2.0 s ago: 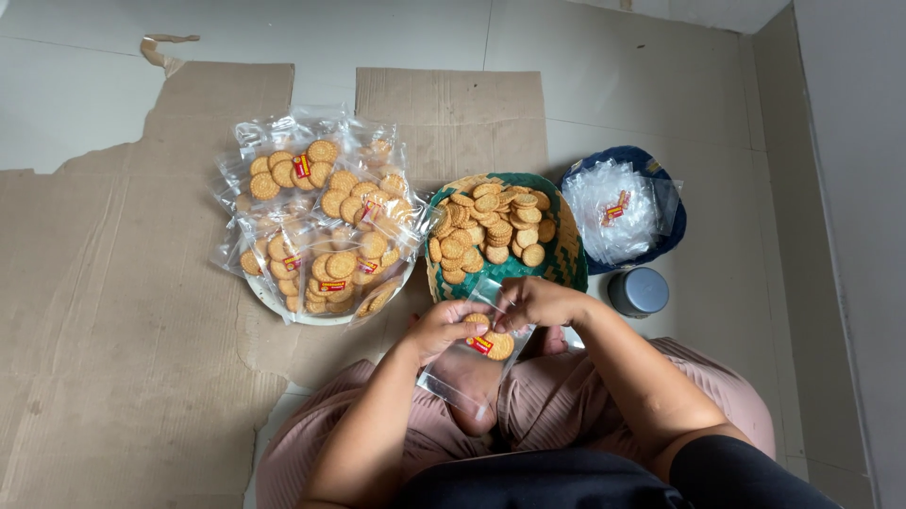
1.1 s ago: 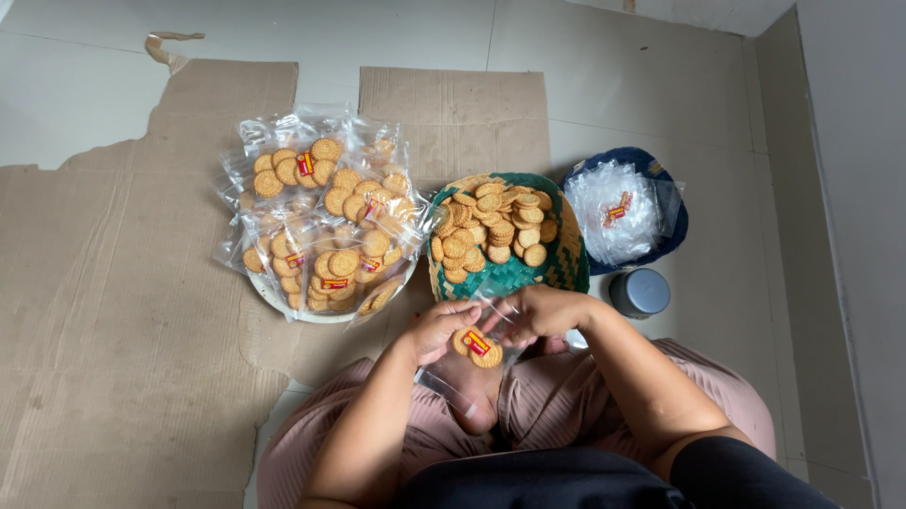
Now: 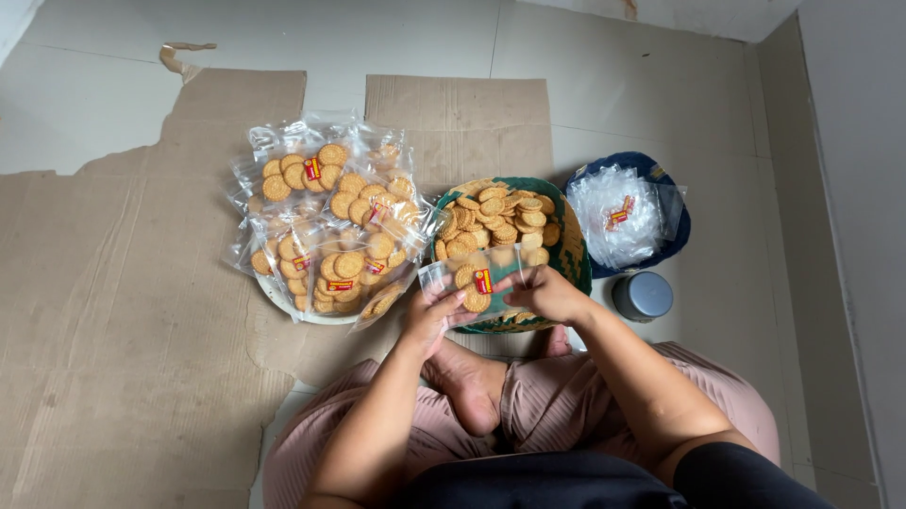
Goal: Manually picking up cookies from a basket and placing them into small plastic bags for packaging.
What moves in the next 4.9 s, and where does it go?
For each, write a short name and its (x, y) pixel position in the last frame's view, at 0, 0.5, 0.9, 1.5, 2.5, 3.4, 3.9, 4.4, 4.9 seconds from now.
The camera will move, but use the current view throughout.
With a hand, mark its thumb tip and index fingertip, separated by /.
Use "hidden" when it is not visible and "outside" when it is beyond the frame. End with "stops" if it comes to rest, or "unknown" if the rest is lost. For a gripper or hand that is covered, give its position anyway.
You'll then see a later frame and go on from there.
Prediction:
clear plastic bag with red label: (474, 284) (478, 287) (476, 288) (477, 289) (513, 294) (495, 278) (492, 274) stops
round golden cookie: (466, 279) (469, 283) (461, 282) (464, 282) (473, 304) (455, 296) (452, 292) stops
round golden cookie: (477, 298) (472, 301) (468, 300) (470, 303) (483, 324) (468, 315) (465, 310) stops
left hand: (466, 291)/(463, 275) (462, 288)/(463, 278) (461, 287)/(463, 279) (464, 289)/(467, 278) (483, 304)/(480, 288) (463, 297)/(461, 278) (459, 295)/(459, 278) stops
right hand: (507, 299)/(496, 291) (489, 299)/(489, 287) (501, 301)/(488, 280) (496, 302)/(488, 296) (543, 280)/(545, 286) (540, 248)/(550, 231) (524, 278)/(522, 262) (531, 273)/(522, 260) (545, 259)/(550, 237)

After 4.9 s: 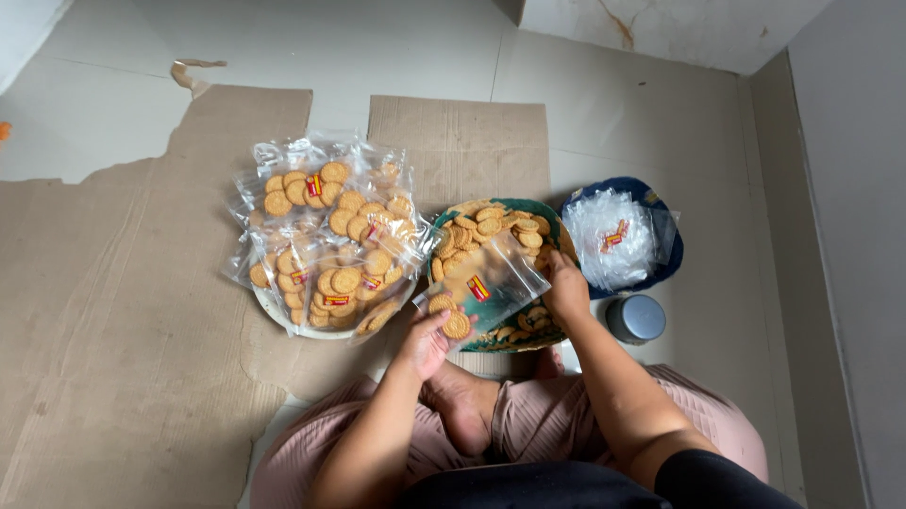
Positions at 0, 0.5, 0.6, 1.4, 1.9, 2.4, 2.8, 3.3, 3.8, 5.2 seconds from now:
clear plastic bag with red label: (481, 290) (464, 286) (466, 287) (470, 289) (472, 291) (476, 295) (484, 312) stops
round golden cookie: (443, 307) (425, 301) (426, 301) (429, 302) (430, 302) (441, 312) (451, 318) (452, 321) (448, 322) (444, 316)
round golden cookie: (456, 325) (439, 321) (440, 321) (442, 322) (441, 322) (454, 331) (463, 340) (468, 344) (464, 343) (460, 337)
round golden cookie: hidden (558, 234) (556, 235) (537, 249) (518, 279) (506, 289) (487, 312) (479, 313) (477, 315) (472, 308)
left hand: (450, 310)/(449, 293) (437, 308)/(431, 285) (437, 309)/(432, 285) (440, 309)/(434, 284) (440, 309)/(433, 283) (455, 318)/(453, 288) (468, 325)/(468, 296) (480, 330)/(467, 317) (484, 319)/(468, 310) (475, 317)/(465, 300)
right hand: (540, 278)/(545, 257) (564, 238)/(564, 227) (562, 238)/(562, 228) (538, 255)/(548, 236) (524, 269)/(526, 258) (514, 306)/(514, 285) (522, 323)/(510, 303) (478, 330)/(485, 305) (485, 326)/(490, 306) (484, 312)/(489, 302)

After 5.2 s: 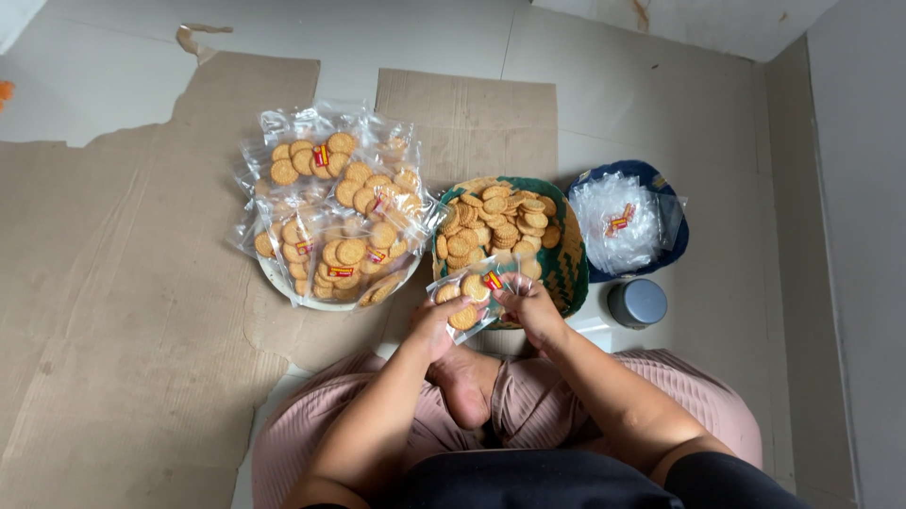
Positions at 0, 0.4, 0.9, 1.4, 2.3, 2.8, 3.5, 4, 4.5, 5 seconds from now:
clear plastic bag with red label: (481, 291) (481, 288) (482, 290) (482, 291) (476, 273) (475, 272) (470, 272) (463, 267) (466, 258) (479, 262)
round golden cookie: (447, 294) (443, 289) (445, 292) (443, 291) (430, 286) (429, 285) (426, 286) (421, 284) (425, 282) (430, 280)
round golden cookie: (463, 315) (457, 313) (458, 316) (457, 317) (448, 309) (448, 306) (445, 307) (440, 304) (454, 303) (452, 303)
round golden cookie: (476, 287) (473, 286) (473, 289) (467, 287) (453, 277) (452, 277) (449, 277) (440, 275) (449, 271) (453, 269)
round golden cookie: hidden hidden hidden hidden hidden hidden hidden (538, 265) (543, 260) (567, 225)
left hand: (479, 296)/(469, 280) (469, 293)/(459, 272) (471, 296)/(466, 281) (470, 290)/(468, 287) (453, 283)/(451, 281) (453, 282)/(450, 280) (448, 285)/(447, 282) (440, 278)/(440, 274) (447, 274)/(446, 272) (452, 275)/(447, 268)
right hand: (488, 292)/(493, 282) (507, 292)/(499, 289) (491, 295)/(492, 289) (501, 298)/(491, 283) (523, 262)/(534, 240) (527, 278)/(528, 256) (522, 291)/(532, 287) (537, 276)/(538, 262) (549, 258)/(546, 255) (575, 232)/(589, 219)

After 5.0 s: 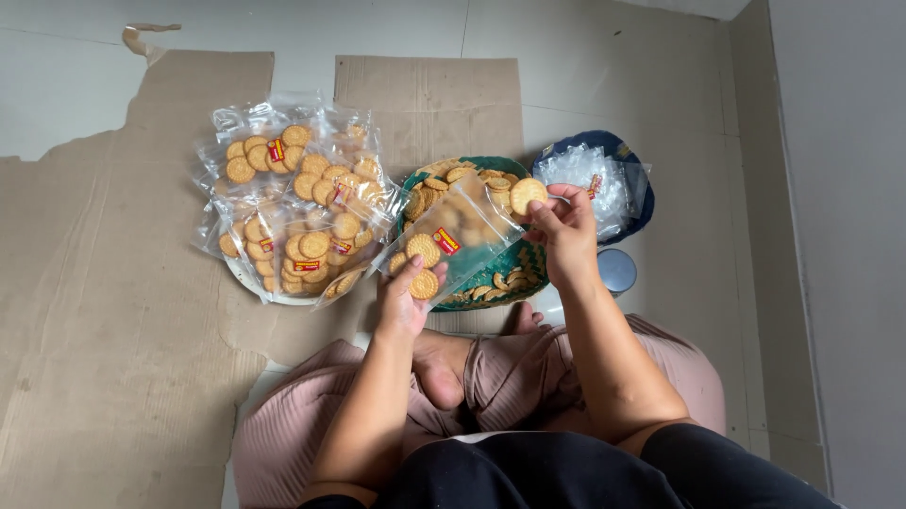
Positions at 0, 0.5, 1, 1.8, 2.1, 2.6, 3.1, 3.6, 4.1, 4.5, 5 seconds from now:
clear plastic bag with red label: (447, 242) (450, 244) (455, 250) (445, 266) (447, 269) (446, 265) (447, 264) (447, 261) (456, 257) stops
round golden cookie: (399, 263) (398, 260) (402, 260) (403, 271) (405, 272) (404, 269) (407, 267) (406, 261) (413, 257) (419, 258) (418, 263)
round golden cookie: (422, 250) (422, 249) (429, 251) (428, 264) (430, 266) (429, 262) (432, 260) (432, 253) (438, 248) stops
round golden cookie: (529, 197) (535, 195) (508, 214) (473, 267) (469, 276) (469, 271) (461, 272) (452, 270) (455, 269) (458, 267) (454, 275)
left hand: (420, 256)/(416, 250) (422, 255)/(420, 251) (428, 258)/(422, 253) (426, 271)/(423, 265) (431, 272)/(427, 264) (431, 269)/(425, 262) (436, 268)/(428, 260) (436, 263)/(427, 253) (441, 259)/(434, 246) (447, 260)/(442, 246) (448, 268)/(440, 253)
right hand: (537, 203)/(551, 189) (540, 198)/(542, 190) (507, 214)/(514, 196) (477, 282)/(467, 255) (474, 277)/(459, 265) (472, 274)/(470, 257) (474, 278)/(466, 253) (475, 272)/(468, 258) (485, 267)/(474, 257) (471, 267)/(470, 253) (489, 278)/(468, 252)

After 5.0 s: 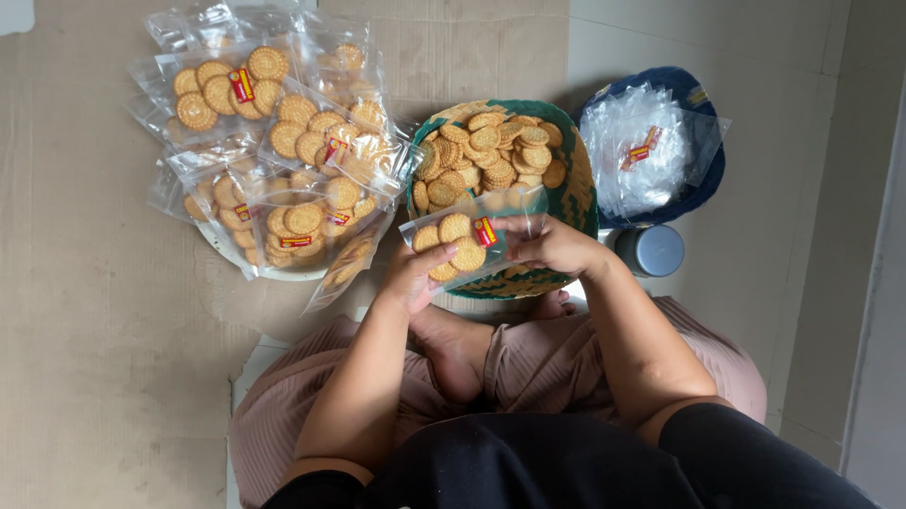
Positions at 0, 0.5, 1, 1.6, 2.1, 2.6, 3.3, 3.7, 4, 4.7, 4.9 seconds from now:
clear plastic bag with red label: (473, 236) (469, 232) (428, 189) (467, 210) (450, 206) (446, 205) (448, 210) (455, 223) (460, 237) (467, 289) (471, 284)
round golden cookie: (426, 239) (417, 234) (374, 220) (410, 229) (395, 229) (392, 227) (392, 225) (396, 232) (401, 245) (411, 282) (417, 278)
round golden cookie: (443, 267) (435, 262) (402, 244) (436, 254) (422, 251) (418, 251) (415, 251) (417, 260) (422, 274) (426, 313) (430, 310)
round golden cookie: (454, 229) (447, 225) (398, 200) (436, 214) (420, 213) (417, 211) (417, 212) (425, 221) (432, 234) (443, 275) (447, 272)
round golden cookie: (467, 253) (460, 251) (421, 224) (456, 237) (442, 234) (437, 234) (437, 236) (440, 248) (446, 262) (453, 304) (458, 301)
round golden cookie: hidden hidden hidden hidden hidden (516, 223) (545, 162) (539, 176) (527, 206) (502, 287) (487, 282)
left hand: (461, 248)/(452, 226) (456, 245)/(445, 220) (398, 221)/(398, 200) (439, 235)/(435, 216) (428, 228)/(420, 213) (424, 226)/(413, 212) (424, 231)/(413, 214) (427, 241)/(420, 220) (439, 253)/(428, 228) (453, 299)/(444, 266) (456, 294)/(447, 261)
right hand: (508, 258)/(485, 226) (512, 250)/(493, 238) (522, 200)/(521, 191) (507, 212)/(507, 211) (510, 230)/(526, 202) (527, 227)/(524, 216) (554, 165)/(557, 136) (548, 176)/(557, 160) (526, 203)/(533, 190) (557, 286)/(521, 282) (533, 294)/(502, 282)

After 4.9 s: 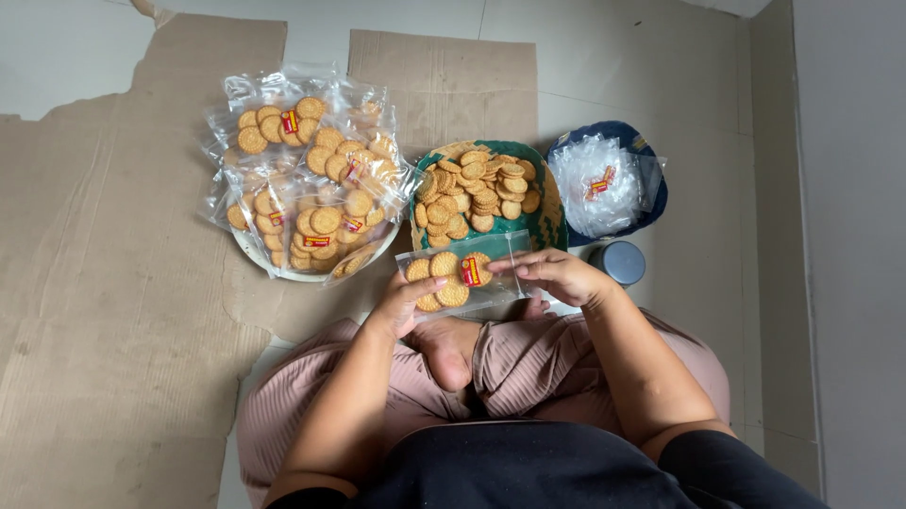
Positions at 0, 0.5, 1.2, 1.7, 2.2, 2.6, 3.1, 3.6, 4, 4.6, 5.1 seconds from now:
clear plastic bag with red label: (464, 273) (465, 265) (461, 257) (460, 245) (452, 240) (444, 236) (442, 234) (443, 232) (446, 236) (448, 243) (448, 255)
round golden cookie: (419, 270) (423, 266) (421, 259) (412, 255) (406, 250) (399, 249) (399, 248) (399, 247) (400, 248) (402, 251) (407, 255)
round golden cookie: (429, 298) (436, 293) (435, 286) (429, 281) (423, 276) (418, 273) (418, 273) (416, 270) (417, 274) (418, 277) (420, 282)
round golden cookie: (444, 266) (443, 259) (440, 252) (431, 247) (423, 241) (416, 239) (415, 240) (415, 237) (418, 239) (419, 244) (427, 249)
round golden cookie: (453, 291) (457, 285) (455, 277) (448, 270) (441, 266) (435, 262) (434, 261) (434, 259) (434, 262) (436, 267) (440, 276)
round golden cookie: (477, 269) (462, 260) (461, 251) (453, 243) (445, 238) (436, 234) (434, 235) (434, 232) (437, 237) (441, 242) (448, 252)
round golden cookie: hidden hidden hidden hidden hidden hidden (489, 174) (521, 188) (543, 225) (513, 220) (491, 255)
left hand: (452, 281)/(444, 259) (455, 271)/(446, 262) (452, 262)/(445, 257) (443, 255)/(439, 249) (434, 250)/(430, 245) (425, 249)/(423, 241) (423, 250)/(420, 243) (425, 247)/(421, 240) (424, 251)/(421, 245) (428, 253)/(425, 246) (437, 266)/(427, 247)
right hand: (516, 276)/(490, 270) (485, 271)/(472, 250) (484, 258)/(471, 240) (522, 215)/(520, 210) (480, 198)/(478, 163) (498, 190)/(496, 174) (506, 180)/(507, 173) (526, 188)/(530, 179) (544, 229)/(553, 217) (515, 228)/(530, 209) (483, 256)/(475, 236)

